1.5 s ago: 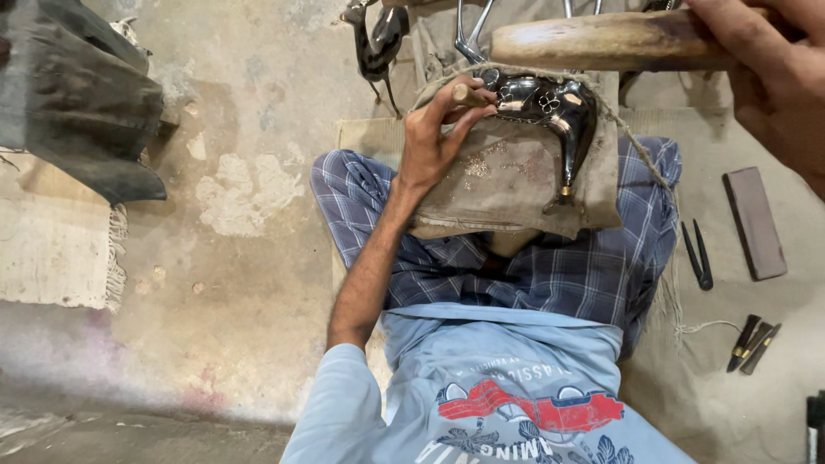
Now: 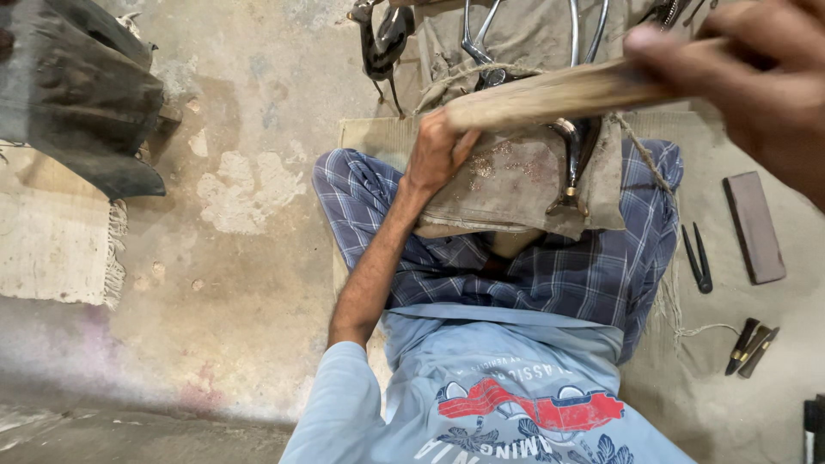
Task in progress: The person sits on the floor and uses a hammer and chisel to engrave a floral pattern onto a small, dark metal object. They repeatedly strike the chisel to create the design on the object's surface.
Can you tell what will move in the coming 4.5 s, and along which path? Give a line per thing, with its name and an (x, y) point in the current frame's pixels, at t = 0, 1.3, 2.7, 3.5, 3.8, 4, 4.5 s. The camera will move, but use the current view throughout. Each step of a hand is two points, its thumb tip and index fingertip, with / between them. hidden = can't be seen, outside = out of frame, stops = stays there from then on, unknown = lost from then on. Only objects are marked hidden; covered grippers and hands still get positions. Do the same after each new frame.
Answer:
wooden stick mallet: (606, 88) (610, 67) (625, 60) (572, 63) (564, 61) (557, 70) (565, 70)
left hand: (483, 125)/(479, 119) (484, 115)/(475, 95) (486, 106)/(477, 75) (473, 109)/(466, 92) (474, 110)/(470, 97) stops
right hand: (696, 73)/(643, 43) (674, 55)/(634, 22) (686, 76)/(655, 21) (623, 39)/(624, 60) (629, 72)/(613, 34) (653, 65)/(605, 34) (648, 62)/(598, 35)

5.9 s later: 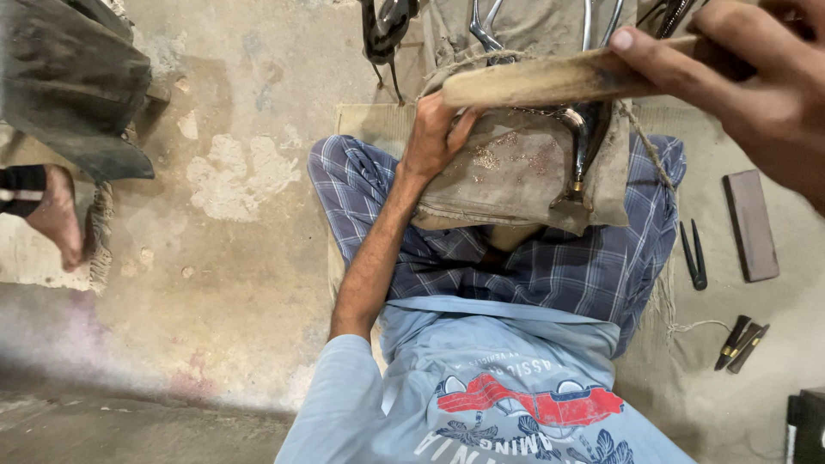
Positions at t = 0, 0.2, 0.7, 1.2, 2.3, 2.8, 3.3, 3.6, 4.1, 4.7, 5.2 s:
wooden stick mallet: (599, 75) (601, 80) (603, 63) (612, 21) outside (572, 2) (552, 10) (533, 7) (527, 5) (543, 23) (541, 26)
left hand: (478, 111)/(476, 96) (476, 111)/(474, 99) (486, 92)/(486, 79) (482, 85)/(464, 46) (472, 80)/(452, 44) (478, 86)/(457, 47) (480, 83)/(460, 51) (479, 87)/(461, 54) (477, 88)/(459, 57) (478, 90)/(445, 50) (482, 94)/(448, 50)
right hand: (682, 78)/(627, 46) (684, 77)/(635, 51) (687, 71)/(637, 34) (688, 50)/(648, 3) (711, 30)/(691, 10) (683, 17)/(651, 0) (668, 24)/(631, 7) (659, 21)/(621, 4) (649, 28)/(615, 8) (623, 29)/(618, 30) (623, 6)/(619, 3)

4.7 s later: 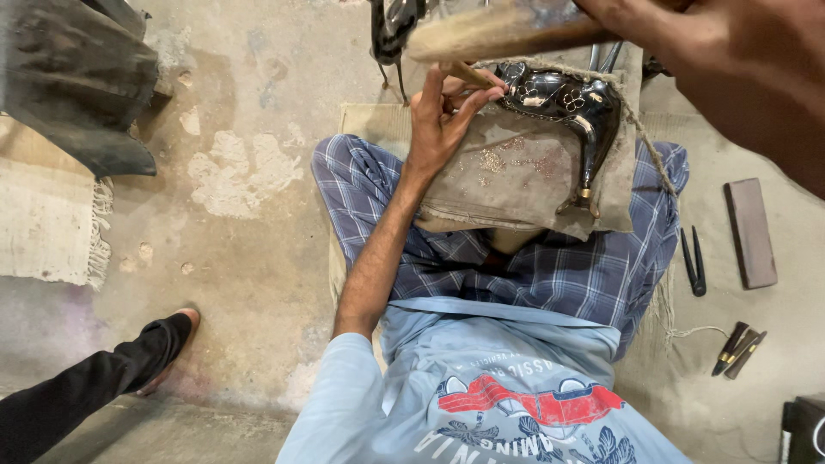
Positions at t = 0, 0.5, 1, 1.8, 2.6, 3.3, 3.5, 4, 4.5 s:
wooden stick mallet: (554, 26) (555, 27) (547, 34) (556, 33) outside (657, 29) (572, 147) (569, 164) (590, 189)
small engraving chisel: (472, 75) (475, 80) (480, 81) (478, 77) (467, 64) (401, 65) (394, 69) (455, 83) (458, 89)
dark metal deer figurine with engraved flowers: (562, 97) (562, 97) (562, 97) (562, 97) (562, 97) (562, 97) (562, 97) (562, 97) (591, 136)
left hand: (485, 92)/(454, 51) (489, 96)/(458, 51) (489, 93)/(469, 63) (489, 94)/(468, 60) (488, 86)/(468, 44) (431, 85)/(375, 43) (422, 95)/(375, 41) (463, 128)/(454, 63) (469, 133)/(455, 52)
right hand: (633, 32)/(628, 34) (637, 9)/(631, 7) (617, 26)/(602, 0) (638, 35)/outside (649, 25)/(608, 9) (667, 101)/(702, 41) (593, 198)/(607, 153) (596, 219)/(605, 187) (618, 256)/(620, 210)

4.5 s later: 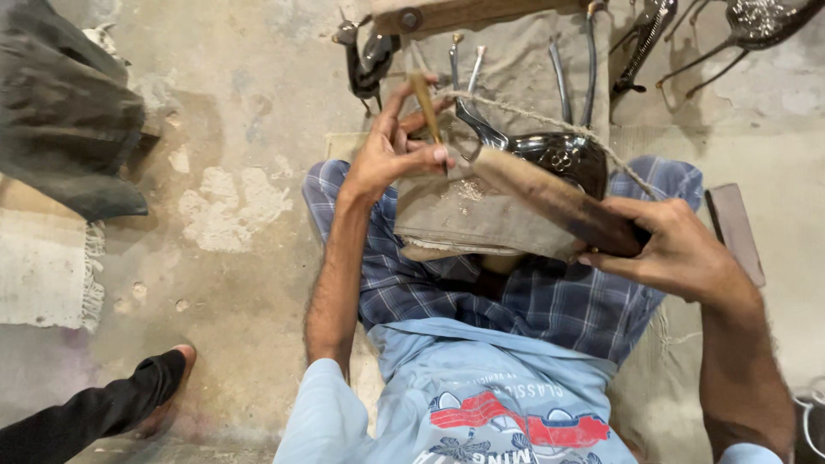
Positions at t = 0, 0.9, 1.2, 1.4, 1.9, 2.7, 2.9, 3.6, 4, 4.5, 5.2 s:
wooden stick mallet: (561, 201) (725, 145) (721, 115) (672, 117) (639, 155) (753, 102) (706, 99) (632, 68) (653, 27) (581, 45) (601, 52)
small engraving chisel: (428, 113) (512, 104) (535, 115) (543, 131) (539, 145) (535, 125) (540, 122) (476, 100) (470, 102) (477, 98) (494, 102)
left hand: (441, 153)/(424, 79) (503, 143)/(512, 81) (514, 147)/(538, 101) (515, 152)/(549, 116) (511, 157)/(552, 126) (508, 152)/(536, 105) (510, 150)/(536, 104) (494, 134)/(473, 89) (490, 132)/(469, 92) (493, 130)/(473, 92) (501, 137)/(492, 92)
right hand: (592, 265)/(591, 220) (640, 197)/(656, 203) (657, 192)/(685, 168) (644, 192)/(688, 163) (684, 182)/(698, 157) (720, 162)/(726, 146) (721, 154)/(731, 108) (706, 105)/(702, 52) (708, 54)/(716, 64) (683, 65)/(668, 36) (668, 88)/(650, 47)

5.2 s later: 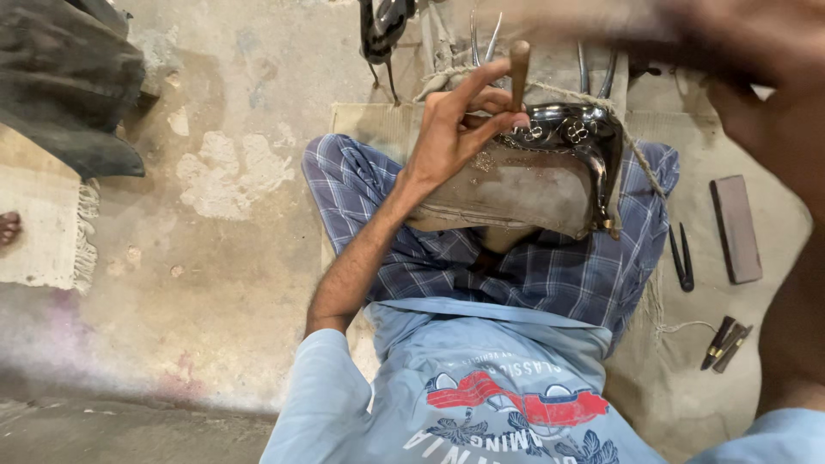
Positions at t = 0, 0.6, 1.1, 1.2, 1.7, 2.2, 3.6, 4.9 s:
wooden stick mallet: (644, 26) (697, 56) (711, 104) (666, 116) (678, 182) (729, 206) (653, 146) (587, 22)
small engraving chisel: (518, 77) (536, 100) (556, 121) (557, 122) (568, 147) (581, 103) (571, 127) (502, 97)
left hand: (522, 115)/(517, 66) (520, 125)/(531, 77) (528, 142)/(552, 101) (529, 143)/(555, 103) (525, 139)/(572, 126) (545, 134)/(587, 83) (537, 148)/(579, 110) (517, 123)/(498, 76)
right hand: (713, 71)/(701, 23) (742, 107)/(755, 40) (729, 140)/(758, 97) (737, 144)/(764, 101) (732, 196)/(734, 169) (651, 210)/(677, 208) (682, 182)/(711, 172) (714, 64)/(698, 30)

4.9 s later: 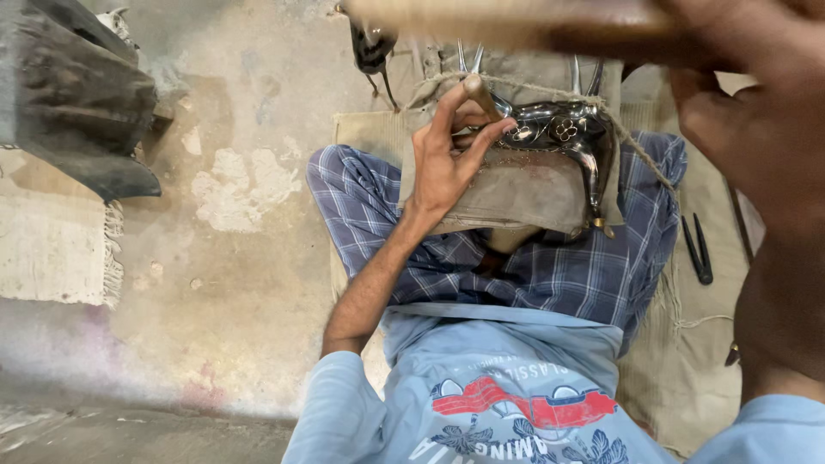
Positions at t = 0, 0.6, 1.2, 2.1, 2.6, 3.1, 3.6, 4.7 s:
wooden stick mallet: (548, 23) (586, 49) (640, 71) (653, 130) (729, 87) (538, 74) (484, 107) (677, 133)
small engraving chisel: (485, 101) (505, 97) (533, 99) (544, 133) (484, 97) (457, 124) (456, 149) (575, 129)
left hand: (502, 125)/(478, 80) (506, 129)/(501, 85) (512, 132)/(521, 85) (522, 148)/(557, 122) (496, 125)/(481, 78) (480, 135)/(465, 119) (481, 140)/(459, 124) (538, 147)/(586, 109)
right hand: (682, 55)/(657, 23) (702, 84)/(686, 32) (724, 119)/(735, 59) (740, 160)/(748, 128) (735, 153)/(772, 97) (683, 54)/(646, 25) (598, 86)/(531, 53) (635, 212)/(678, 179)

